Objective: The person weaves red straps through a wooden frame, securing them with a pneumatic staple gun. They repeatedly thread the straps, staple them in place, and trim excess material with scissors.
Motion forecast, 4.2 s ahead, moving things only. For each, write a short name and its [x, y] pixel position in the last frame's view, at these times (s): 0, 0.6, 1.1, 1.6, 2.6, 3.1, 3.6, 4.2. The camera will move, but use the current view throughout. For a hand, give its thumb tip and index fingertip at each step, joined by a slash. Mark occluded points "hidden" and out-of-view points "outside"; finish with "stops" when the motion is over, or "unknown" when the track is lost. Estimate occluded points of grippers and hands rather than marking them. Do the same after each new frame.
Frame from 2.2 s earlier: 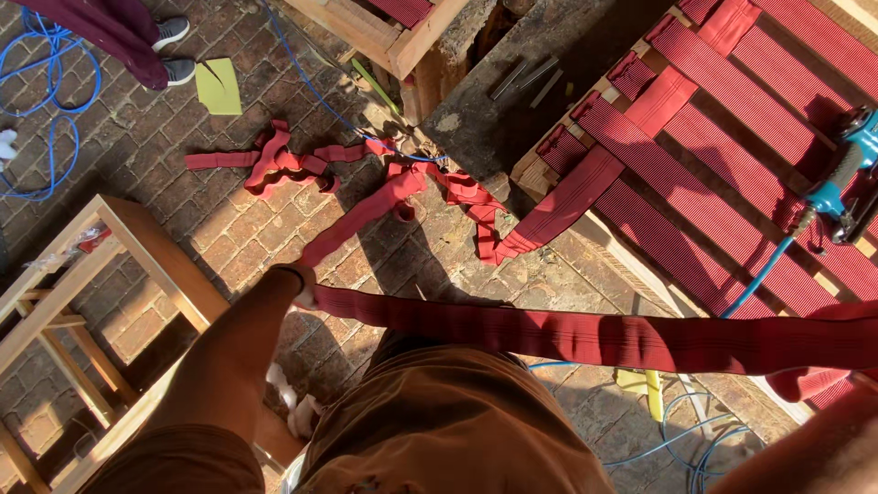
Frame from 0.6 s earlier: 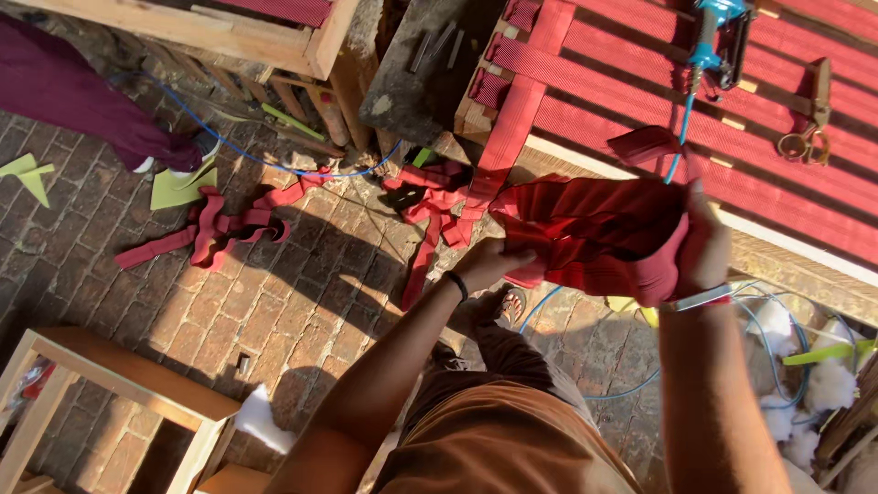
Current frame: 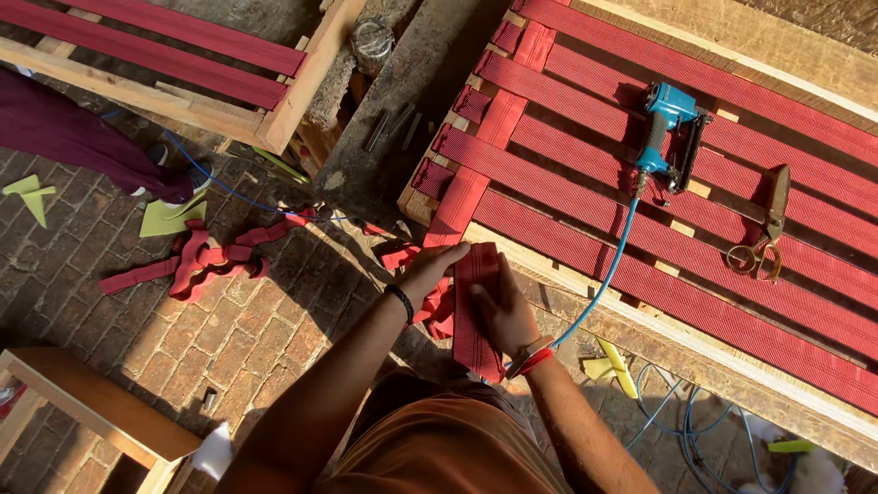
long red webbing strap: [476, 305] [513, 253] [503, 272] [501, 269] [499, 315] [497, 305] [497, 293] [533, 232]
left hand: [465, 247]/[471, 249] [511, 246]/[511, 250] [525, 199]/[536, 205] [516, 213]/[524, 220] [502, 255]/[516, 267] [504, 255]/[524, 271] [507, 254]/[515, 262] [557, 161]/[558, 165]
right hand: [478, 290]/[493, 260] [524, 249]/[517, 253] [529, 233]/[524, 240] [524, 232]/[523, 231] [511, 304]/[510, 314] [527, 284]/[528, 298] [524, 278]/[517, 277] [544, 197]/[549, 211]

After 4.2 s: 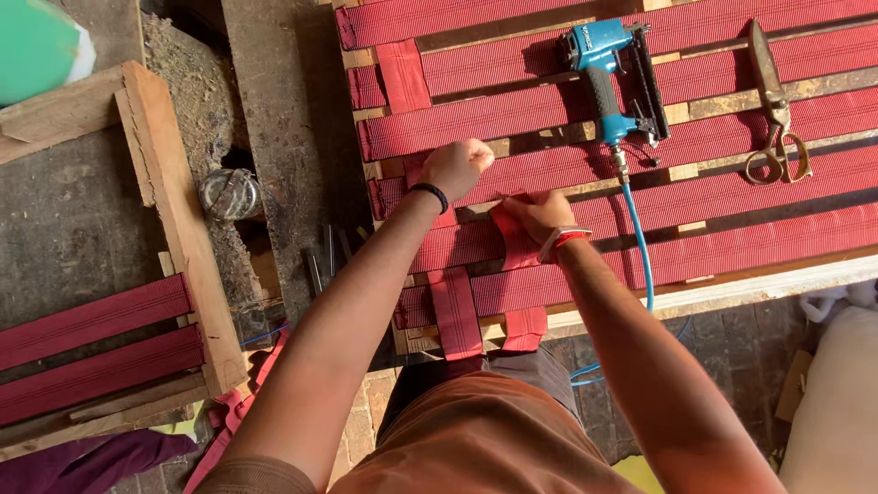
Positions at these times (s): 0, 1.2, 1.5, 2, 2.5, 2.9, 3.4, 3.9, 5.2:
blue pneumatic staple gun: [612, 80] [612, 80] [612, 80] [612, 80] [612, 80] [612, 80] [612, 80] [612, 80] outside
long red webbing strap: [517, 240] [478, 123] [475, 135] [474, 120] [445, 3] outside [440, 2] [439, 9] [443, 11]
left hand: [494, 158]/[496, 158] [462, 34]/[457, 46] [457, 55]/[458, 56] [440, 30]/[436, 33] outside outside outside outside outside
right hand: [504, 199]/[517, 204] [473, 82]/[480, 96] [476, 89]/[478, 104] [471, 99]/[473, 108] [486, 24]/[491, 17] outside outside outside [554, 25]/[567, 19]

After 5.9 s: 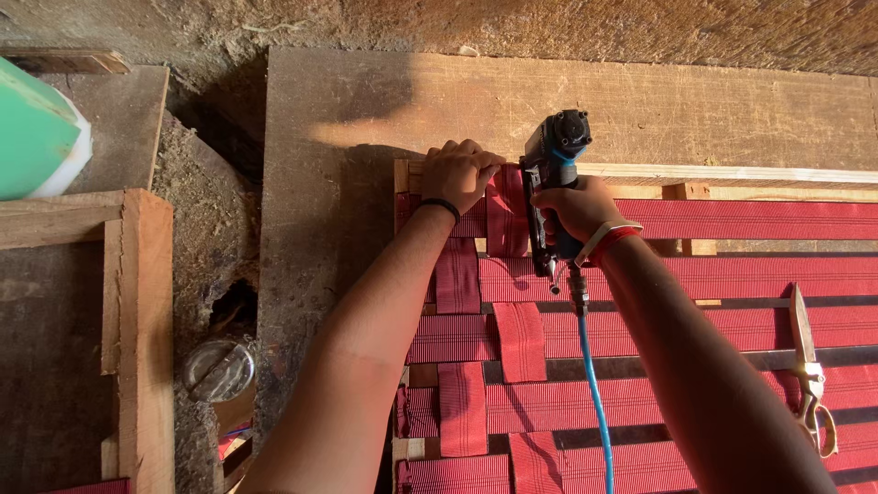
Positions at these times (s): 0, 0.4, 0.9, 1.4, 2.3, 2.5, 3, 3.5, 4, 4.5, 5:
blue pneumatic staple gun: [554, 185] [542, 187] [515, 186] [640, 309] [672, 366] stops
long red webbing strap: [506, 220] [517, 337] [517, 337] [517, 337] [512, 406] [534, 405] stops
long red webbing strap: [462, 408] [462, 408] [462, 408] [462, 408] [462, 408] outside outside outside outside outside [465, 489]
left hand: [496, 167]/[499, 163] [469, 150]/[476, 128] [453, 144]/[459, 123] [464, 154]/[465, 129] outside outside outside outside outside outside outside
right hand: [536, 197]/[542, 206] [523, 200]/[528, 207] [501, 198]/[509, 210] [628, 344]/[647, 298] outside outside outside outside outside outside outside

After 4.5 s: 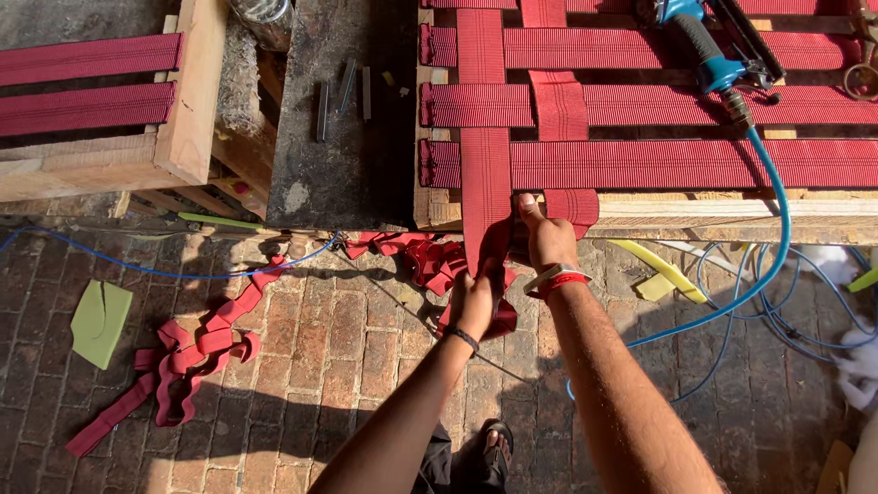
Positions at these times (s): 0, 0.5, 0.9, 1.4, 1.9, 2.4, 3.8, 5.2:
blue pneumatic staple gun: [711, 41] [711, 41] [711, 41] [711, 41] [711, 41] [711, 41] [711, 41] [663, 173]
long red webbing strap: [486, 199] [481, 179] [480, 178] [483, 188] [495, 191] [496, 200] [482, 219] [468, 226]
left hand: [490, 258]/[491, 288] [496, 250]/[500, 267] [464, 227]/[473, 238] [471, 178]/[485, 182] [498, 201]/[511, 207] [510, 229]/[507, 251] [494, 249]/[499, 286] [487, 261]/[482, 275]
right hand: [524, 194]/[521, 233] [491, 194]/[494, 234] [486, 193]/[486, 245] [492, 227]/[484, 262] [487, 240]/[483, 272] [491, 274]/[497, 280] [521, 244]/[507, 163] [628, 198]/[650, 181]

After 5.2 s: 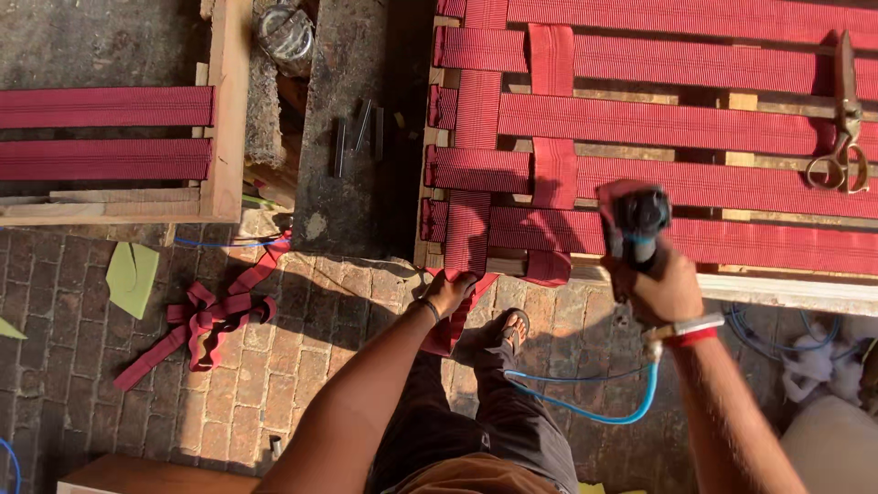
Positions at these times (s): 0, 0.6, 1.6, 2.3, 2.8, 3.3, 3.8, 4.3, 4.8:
blue pneumatic staple gun: [635, 240] [525, 317] [583, 292] [689, 218] stops
long red webbing strap: [553, 176] [553, 176] [553, 176] [553, 176] [533, 272] [529, 297] [521, 314] [528, 268] [525, 266]
left hand: [480, 275]/[475, 285] [496, 283]/[500, 281] [506, 271]/[505, 284] [444, 291]/[432, 277] [492, 251]/[482, 239] [528, 223]/[544, 234] [536, 252]/[542, 272] [527, 275]/[533, 296] [525, 291]/[529, 280]
right hand: [601, 259]/[623, 244] [506, 340]/[516, 338] [561, 310]/[584, 302] [548, 290]/[559, 273] [518, 249]/[512, 251] [516, 309]/[511, 308] [501, 345]/[497, 349] [560, 223]/[550, 246] [539, 231]/[535, 250]

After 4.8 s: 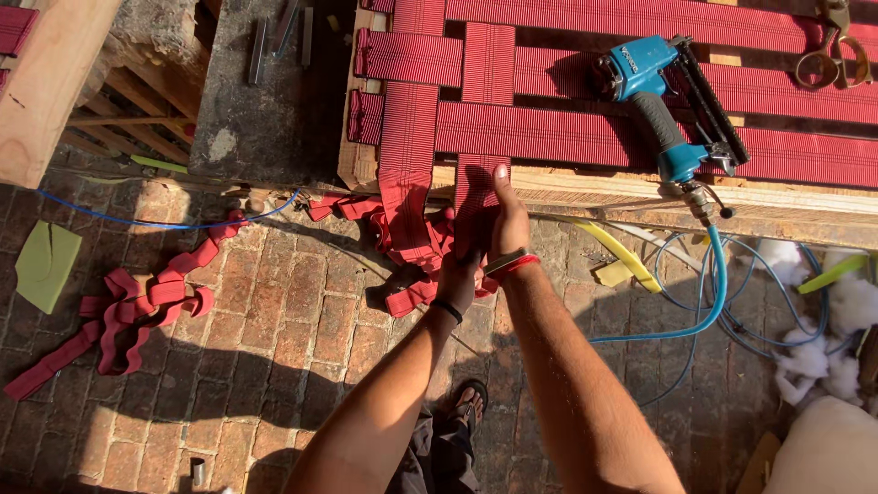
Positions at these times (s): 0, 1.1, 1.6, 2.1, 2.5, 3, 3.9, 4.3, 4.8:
blue pneumatic staple gun: [665, 107] [665, 107] [665, 107] [665, 107] [651, 107] [566, 258] [527, 281] [545, 283] [655, 152]
long red webbing strap: [477, 195] [480, 201] [486, 183] [488, 181] [479, 184] [481, 205] [496, 212] [493, 214] [473, 187]
left hand: [485, 254]/[490, 242] [463, 134]/[495, 166] [507, 202]/[500, 223] [510, 206]/[494, 228] [493, 219]/[486, 247] [497, 243]/[494, 256] [498, 273]/[487, 288] [512, 254]/[497, 279] [482, 231]/[473, 241]
right hand: [497, 170]/[493, 197] [496, 231]/[482, 267] [485, 221]/[475, 221] [565, 230]/[577, 220] [602, 140]/[667, 88] [543, 276]/[554, 288] [503, 285]/[512, 305] [518, 284]/[532, 299] [636, 184]/[647, 124]

